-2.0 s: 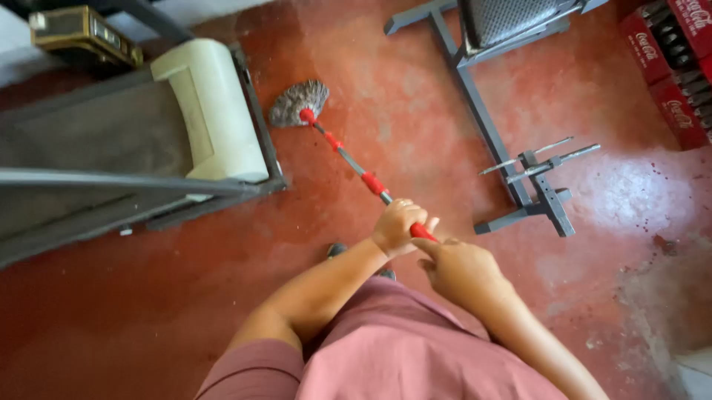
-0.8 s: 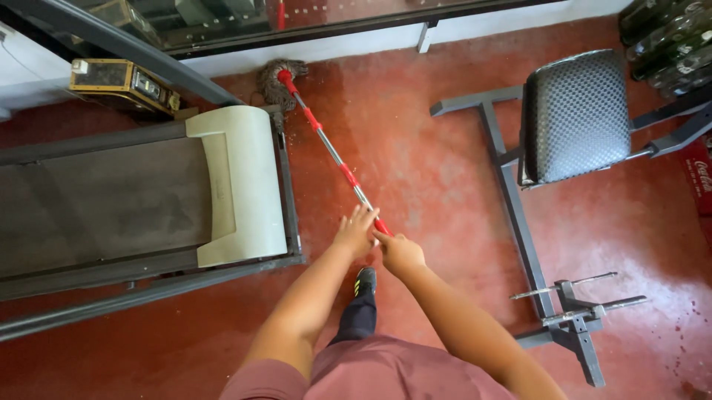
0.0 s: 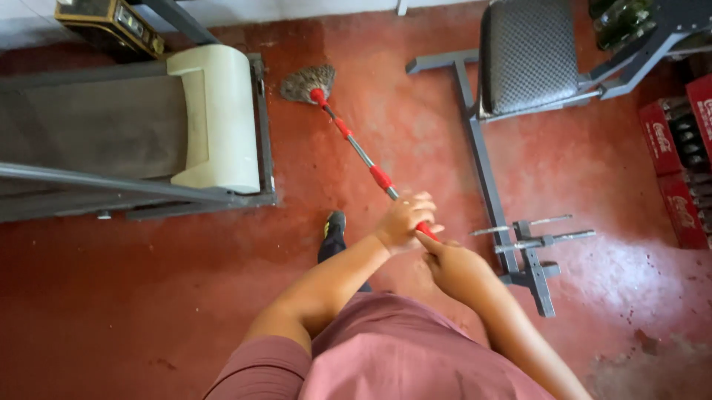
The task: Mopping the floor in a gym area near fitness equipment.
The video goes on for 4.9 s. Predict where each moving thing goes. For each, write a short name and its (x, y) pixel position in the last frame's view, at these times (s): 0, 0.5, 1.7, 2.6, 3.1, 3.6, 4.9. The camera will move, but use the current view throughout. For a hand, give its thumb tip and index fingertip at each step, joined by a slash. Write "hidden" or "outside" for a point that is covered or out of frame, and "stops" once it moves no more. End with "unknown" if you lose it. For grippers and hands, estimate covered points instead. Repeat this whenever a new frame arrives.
string mop with red and silver handle: (379, 177) (385, 185) (350, 114) (384, 182) (321, 71) (275, 27) (381, 174)
left hand: (443, 227)/(429, 226) (439, 230)/(426, 241) (357, 195)/(351, 163) (423, 235)/(422, 236) (336, 155)/(340, 123) (327, 97)/(309, 104) (427, 220)/(413, 226)
right hand: (428, 259)/(417, 237) (419, 283)/(418, 251) (379, 178)/(377, 163) (389, 274)/(382, 268) (311, 133)/(326, 141) (250, 87)/(252, 92) (391, 252)/(407, 266)

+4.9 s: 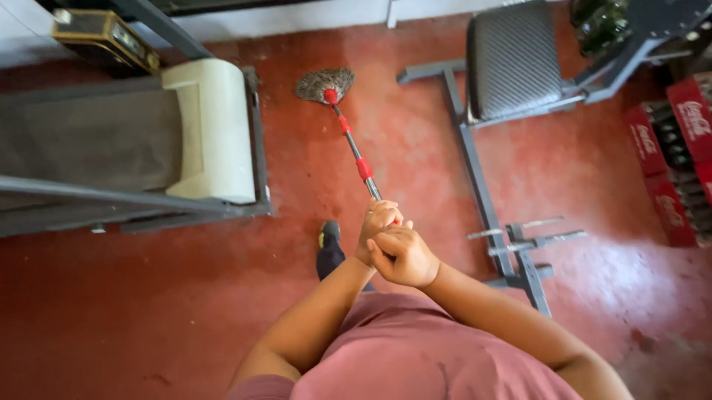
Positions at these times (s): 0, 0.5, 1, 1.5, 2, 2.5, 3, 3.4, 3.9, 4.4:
string mop with red and silver handle: (364, 169) (414, 240) (351, 112) (322, 79) (315, 54) (309, 59) (353, 134) (414, 234) (403, 215) (338, 90)
left hand: (411, 217)/(398, 224) (456, 286)/(436, 296) (373, 161)/(368, 169) (330, 139)/(345, 131) (331, 123)/(331, 119) (331, 114)/(328, 118) (380, 191)/(379, 194) (440, 280)/(432, 290) (429, 275)/(414, 281) (355, 166)/(354, 157)
right hand: (372, 241)/(389, 257) (414, 343)/(427, 359) (337, 172)/(351, 181) (273, 120)/(285, 124) (290, 90)/(300, 99) (272, 117)/(283, 120) (344, 195)/(359, 215) (405, 341)/(428, 353) (387, 315)/(402, 329) (312, 133)/(328, 151)

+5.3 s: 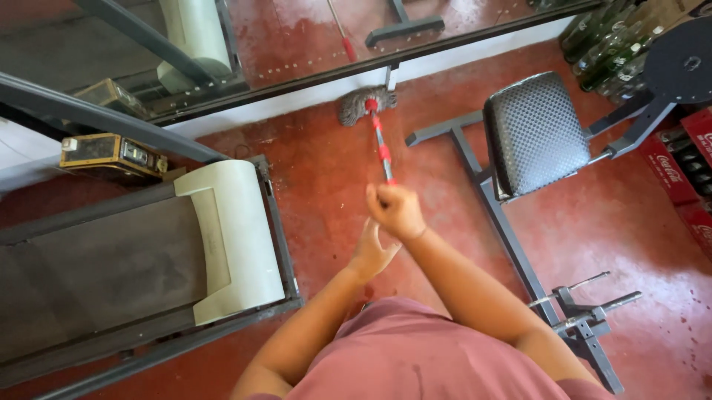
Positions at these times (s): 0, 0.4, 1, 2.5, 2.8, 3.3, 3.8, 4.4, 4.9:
string mop with red and silver handle: (384, 152) (397, 153) (456, 256) (600, 398) (488, 288) (503, 318) outside (476, 394) outside
left hand: (401, 243)/(386, 215) (398, 247)/(376, 214) (478, 283)/(491, 276) outside (507, 336)/(504, 334) (509, 355)/(505, 353) outside outside outside
right hand: (370, 192)/(387, 212) (395, 186)/(410, 206) (490, 331)/(505, 356) outside outside outside outside outside outside

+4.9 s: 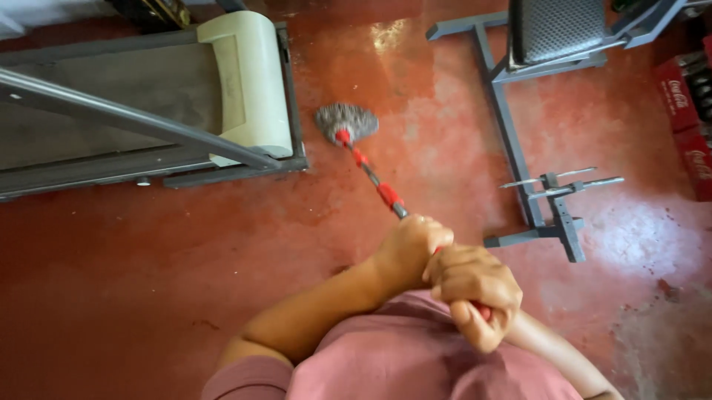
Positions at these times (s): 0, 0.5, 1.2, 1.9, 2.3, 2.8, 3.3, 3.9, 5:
string mop with red and silver handle: (387, 194) (352, 168) (351, 210) (359, 227) (392, 241) (465, 294) (492, 364) (463, 315) (443, 278)
left hand: (452, 253)/(434, 253) (389, 210)/(388, 215) (416, 249)/(401, 259) (417, 265)/(398, 280) (435, 273)/(427, 285) (506, 317)/(501, 333) (523, 373)/(515, 387) (507, 339)/(499, 354) (476, 302)/(470, 312)
right hand: (452, 299)/(439, 300) (374, 234)/(363, 231) (398, 299)/(390, 287) (399, 306)/(384, 308) (436, 327)/(424, 331) (545, 396)/outside outside outside (480, 376)/(477, 383)

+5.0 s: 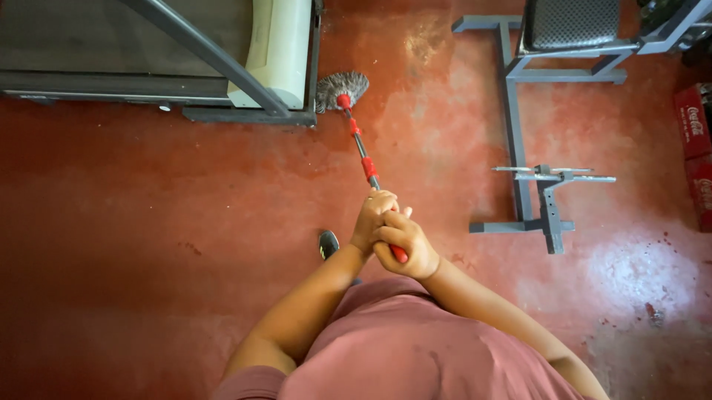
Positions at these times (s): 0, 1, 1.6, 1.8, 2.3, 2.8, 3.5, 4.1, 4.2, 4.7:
string mop with red and silver handle: (368, 167) (380, 210) (286, 215) (265, 225) (244, 233) (255, 224) (333, 210) (260, 218) (270, 214) (316, 211)
left hand: (404, 209)/(396, 216) (437, 221)/(412, 239) (339, 229)/(326, 247) (319, 237)/(307, 254) (305, 248)/(292, 262) (325, 236)/(307, 253) (398, 254)/(390, 249) (317, 264)/(324, 270) (329, 262)/(332, 274) (350, 250)/(344, 262)
right hand: (374, 240)/(370, 245) (450, 352)/(456, 365) (296, 353)/(321, 368) (263, 357)/(282, 380) (217, 385)/(241, 392) (274, 330)/(280, 360) (446, 317)/(426, 338) (272, 318)/(284, 327) (280, 333)/(297, 332) (307, 309)/(321, 311)

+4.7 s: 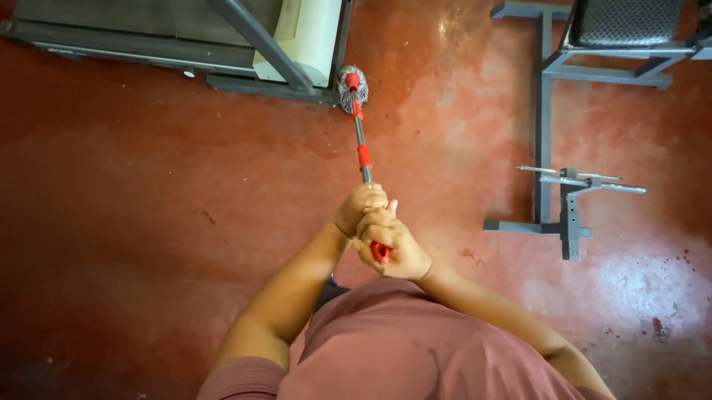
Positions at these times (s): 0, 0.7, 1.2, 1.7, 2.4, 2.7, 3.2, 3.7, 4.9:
string mop with red and silver handle: (364, 156) (373, 150) (325, 147) (288, 148) (289, 137) (288, 127) (266, 135) (287, 138) outside
left hand: (390, 200)/(381, 213) (391, 158)/(379, 171) (352, 169)/(340, 179) (324, 178)/(311, 186) (308, 162)/(312, 173) (295, 159)/(319, 172) (313, 156)/(303, 163) (320, 155)/(308, 163) outside/(297, 5)
right hand: (353, 244)/(365, 248) (381, 259)/(400, 264) (309, 270)/(331, 273) (246, 265)/(266, 268) (240, 217)/(254, 221) (241, 206)/(255, 215) (203, 284)/(214, 292) (248, 247)/(268, 257) outside

